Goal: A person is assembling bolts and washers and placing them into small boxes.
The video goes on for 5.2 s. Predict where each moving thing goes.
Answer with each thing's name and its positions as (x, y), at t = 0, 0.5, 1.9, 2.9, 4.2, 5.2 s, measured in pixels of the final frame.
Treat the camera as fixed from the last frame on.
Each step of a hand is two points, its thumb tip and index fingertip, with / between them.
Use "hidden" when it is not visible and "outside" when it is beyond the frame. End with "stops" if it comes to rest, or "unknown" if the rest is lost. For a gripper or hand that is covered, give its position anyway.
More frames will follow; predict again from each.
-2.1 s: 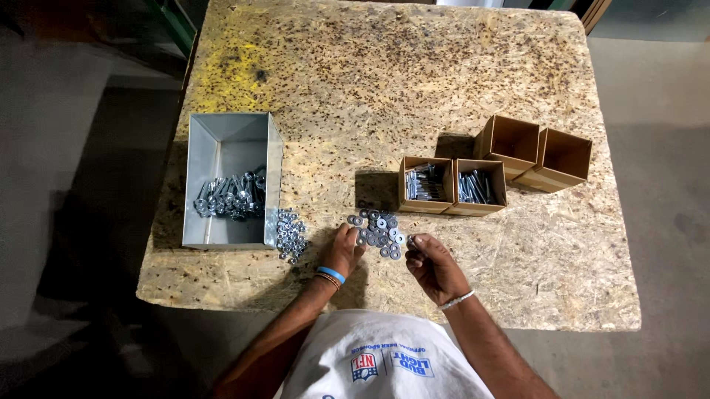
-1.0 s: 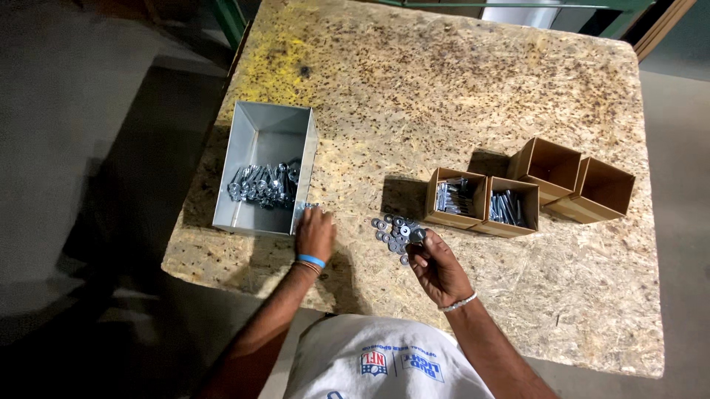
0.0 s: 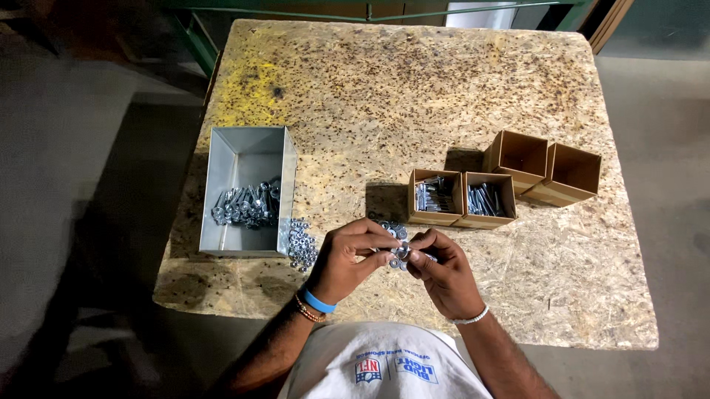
steel bolt: (415, 254) (414, 261) (415, 257) (457, 226) (414, 254) (339, 252)
flat steel washer: (403, 252) (401, 259) (402, 256) (456, 225) (402, 251) (328, 249)
left hand: (393, 251)/(399, 239) (393, 254)/(400, 245) (393, 255)/(406, 249) (373, 227)/(373, 226) (394, 253)/(402, 238) (318, 245)/(317, 250)
right hand: (410, 253)/(412, 249) (405, 262)/(411, 258) (406, 258)/(410, 257) (459, 228)/(461, 225) (410, 257)/(420, 257) (339, 254)/(347, 256)

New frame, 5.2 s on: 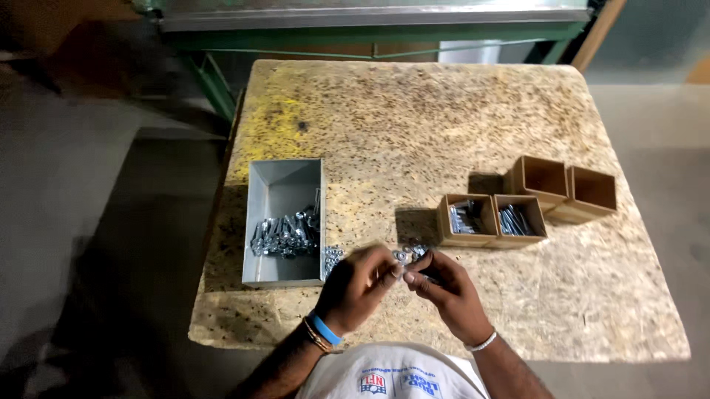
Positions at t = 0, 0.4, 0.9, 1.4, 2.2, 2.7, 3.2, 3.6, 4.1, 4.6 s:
steel bolt: (410, 273) (393, 287) hidden hidden hidden hidden hidden hidden hidden hidden
steel bolt: hidden hidden hidden hidden (518, 242) (473, 265) (439, 282) (454, 290) (466, 288) (458, 281)
metal sleeve: hidden hidden hidden hidden (460, 206) (417, 258) (433, 280) hidden hidden hidden
flat steel washer: (399, 270) (382, 280) hidden hidden hidden hidden hidden hidden hidden hidden
left hand: (398, 266)/(392, 272) (382, 282)/(374, 282) (293, 232)/(297, 224) (400, 223)/(409, 228) (466, 205)/(469, 199) (440, 257)/(432, 246) (441, 289)/(447, 263) (396, 256)/(394, 252) (400, 257)/(400, 253) (422, 257)/(425, 254)
right hand: (405, 275)/(413, 277) (390, 280)/(387, 287) (520, 216)/(524, 212) (513, 214)/(512, 215) (527, 244)/(524, 245) (470, 266)/(469, 263) (445, 275)/(435, 276) (449, 282)/(447, 281) (463, 280)/(464, 281) (454, 275)/(457, 277)

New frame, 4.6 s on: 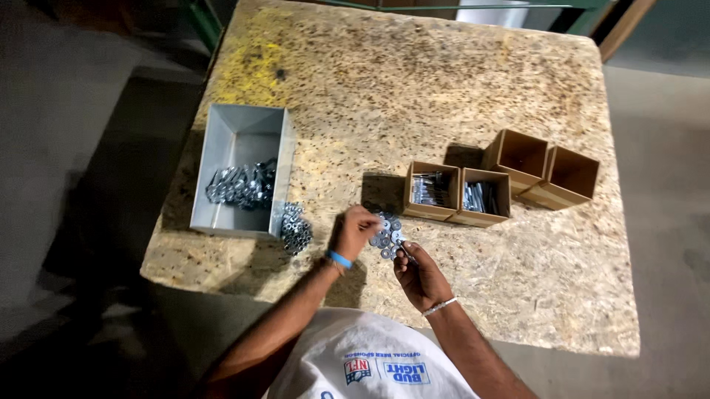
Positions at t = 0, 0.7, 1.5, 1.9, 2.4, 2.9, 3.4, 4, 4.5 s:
steel bolt: (407, 254) (402, 246) (385, 245) (377, 241) (376, 238) (381, 239) (358, 245) hidden hidden
flat steel washer: (378, 225) (400, 242) (373, 241) (364, 237) (362, 233) (366, 235) (347, 239) hidden hidden
left hand: (377, 225)/(380, 223) (316, 229)/(316, 230) (363, 241)/(367, 228) (356, 237)/(362, 224) (352, 233)/(360, 217) (345, 221)/(356, 221) (346, 242)/(350, 230) (249, 193)/(250, 190) (333, 187)/(343, 184)
right hand: (404, 247)/(406, 249) (407, 244)/(406, 245) (384, 248)/(385, 244) (375, 242)/(376, 240) (373, 239)/(372, 238) (370, 238)/(372, 238) (361, 241)/(358, 244) (485, 200)/(491, 194) (482, 197)/(482, 199)

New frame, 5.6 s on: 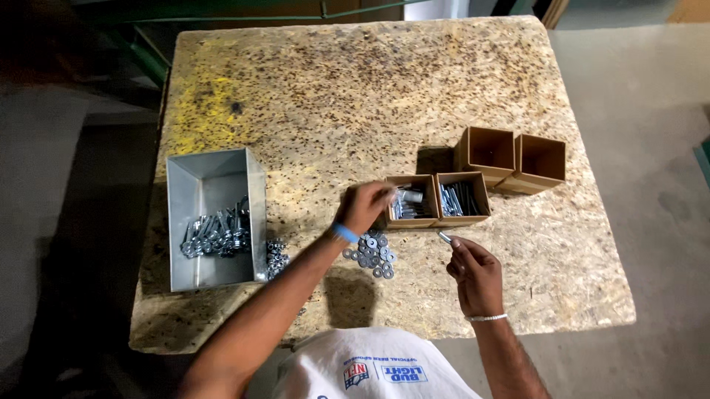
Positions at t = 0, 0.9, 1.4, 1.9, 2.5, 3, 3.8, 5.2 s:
steel bolt: (446, 238) (384, 277) (397, 277) (373, 268) (377, 267) (379, 267) (383, 268) (333, 272)
flat steel washer: hidden hidden (336, 240) (365, 259) (371, 261) (374, 262) (373, 267) (328, 266)
left hand: (394, 198)/(396, 191) (363, 258)/(359, 246) (337, 239)/(335, 236) (358, 267)/(364, 259) (287, 241)/(287, 242) (330, 247)/(330, 239) (352, 270)/(354, 258) (319, 280)/(320, 278)
right hand: (451, 243)/(448, 238) (389, 273)/(385, 275) (393, 267)/(393, 273) (370, 259)/(371, 264) (379, 262)/(377, 265) (382, 262)/(381, 264) (370, 265)/(369, 266) (329, 269)/(330, 275)

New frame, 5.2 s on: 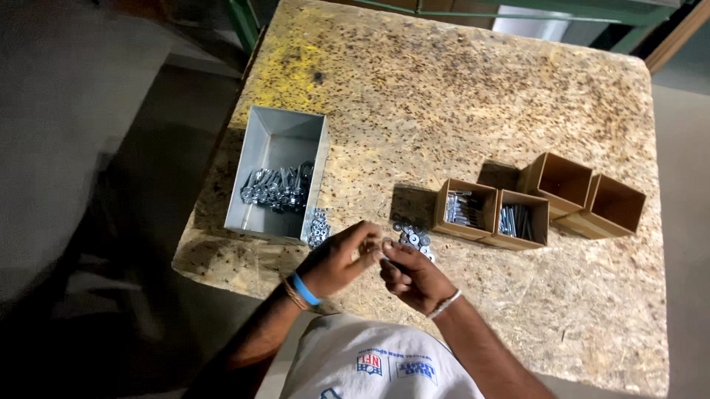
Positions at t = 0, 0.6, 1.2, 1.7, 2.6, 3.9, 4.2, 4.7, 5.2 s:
steel bolt: hidden hidden hidden hidden (523, 196) (444, 253) (451, 263) (440, 269) (434, 270)
left hand: (378, 253)/(376, 251) (256, 189)/(255, 185) (422, 205)/(423, 207) (453, 211)/(445, 203) (446, 203)/(444, 194) (390, 243)/(390, 235) (388, 244)/(388, 238) (380, 244)/(383, 239) (393, 244)/(400, 238)
right hand: (384, 247)/(383, 253) (535, 219)/(537, 216) (503, 220)/(507, 223) (502, 213)/(501, 215) (511, 202)/(518, 192) (447, 254)/(440, 251) (449, 260)/(444, 256) (433, 260)/(429, 253) (427, 262)/(424, 257)

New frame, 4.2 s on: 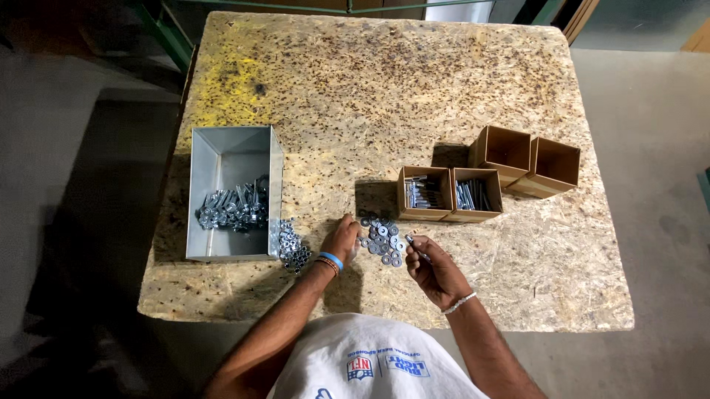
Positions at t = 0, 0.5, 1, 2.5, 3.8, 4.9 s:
steel bolt: (417, 247) (409, 255) (403, 257) (392, 249) (383, 254) (379, 250)
flat steel washer: hidden hidden (367, 229) (385, 243) (368, 252) (370, 250)
left hand: (358, 241)/(357, 235) (351, 243)/(352, 237) (362, 240)/(367, 233) (301, 244)/(302, 244) (362, 252)/(364, 245) (372, 256)/(372, 237)
right hand: (414, 244)/(410, 242) (401, 247)/(396, 241) (396, 251)/(392, 247) (388, 246)/(388, 245) (371, 256)/(373, 253) (376, 253)/(376, 252)

